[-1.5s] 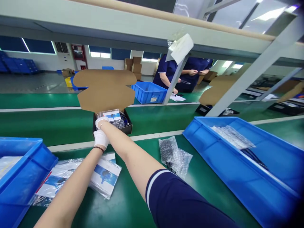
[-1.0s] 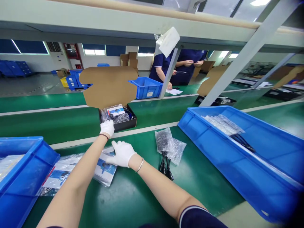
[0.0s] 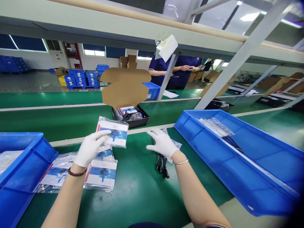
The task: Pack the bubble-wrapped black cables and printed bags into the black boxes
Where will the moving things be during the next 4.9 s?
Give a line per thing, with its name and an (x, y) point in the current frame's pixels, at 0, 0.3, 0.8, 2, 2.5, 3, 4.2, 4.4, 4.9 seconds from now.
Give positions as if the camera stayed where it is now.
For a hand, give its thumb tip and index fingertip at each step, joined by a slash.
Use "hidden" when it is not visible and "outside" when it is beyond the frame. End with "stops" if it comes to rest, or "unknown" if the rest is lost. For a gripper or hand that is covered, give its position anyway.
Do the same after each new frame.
clear bag with printed card: (112, 132) (111, 131) (109, 147) (119, 147) (101, 131) (109, 126) (107, 123) stops
bubble-wrapped black cable: (162, 144) (160, 144) (114, 139) (111, 136) (86, 126) (103, 151) (125, 121) (127, 119) (125, 121)
left hand: (108, 137)/(111, 134) (107, 135)/(108, 131) (113, 133)/(120, 135) (114, 135)/(117, 133) (88, 126)/(98, 122) (105, 139)/(105, 136) (100, 130)/(90, 119) (98, 128)/(96, 127) (99, 129)/(97, 138)
right hand: (149, 147)/(148, 136) (161, 144)/(157, 142) (120, 138)/(115, 135) (116, 134)/(118, 129) (127, 116)/(114, 122) (121, 124)/(119, 125) (120, 127)/(117, 121) (121, 126)/(119, 120) (119, 128)/(116, 121)

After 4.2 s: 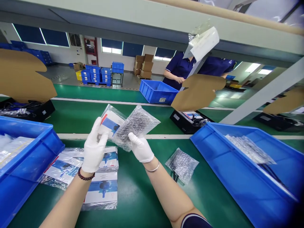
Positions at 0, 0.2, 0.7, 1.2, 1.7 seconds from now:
left hand: (107, 132)/(99, 119) (106, 130)/(104, 127) (107, 130)/(104, 139) (110, 133)/(105, 143) (110, 133)/(105, 142)

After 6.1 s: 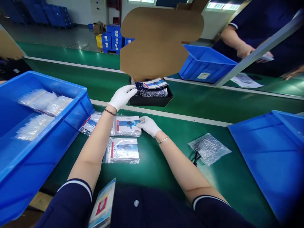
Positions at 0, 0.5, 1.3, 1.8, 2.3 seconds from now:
clear bag with printed card: (126, 125) (129, 124) (159, 113) (160, 133) (167, 137)
bubble-wrapped black cable: (209, 149) (209, 149) (209, 148) (168, 125) (168, 122)
left hand: (136, 91)/(136, 88) (141, 98)/(142, 95) (150, 111)/(152, 108) (164, 120)/(166, 123) (163, 122)/(164, 122)
right hand: (136, 126)/(138, 120) (139, 122)/(143, 122) (209, 149)/(205, 145) (162, 128)/(159, 124) (160, 128)/(161, 123)

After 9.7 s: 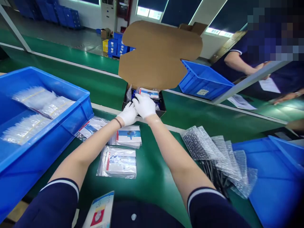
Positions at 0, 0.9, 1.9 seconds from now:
black box with open brown lid: (145, 99) (175, 103) (175, 103)
clear bag with printed card: (127, 136) (148, 122) (144, 129)
bubble-wrapped black cable: (194, 143) (194, 143) (137, 114)
right hand: (132, 101)/(135, 100) (171, 128)/(170, 130) (157, 139)/(158, 109)

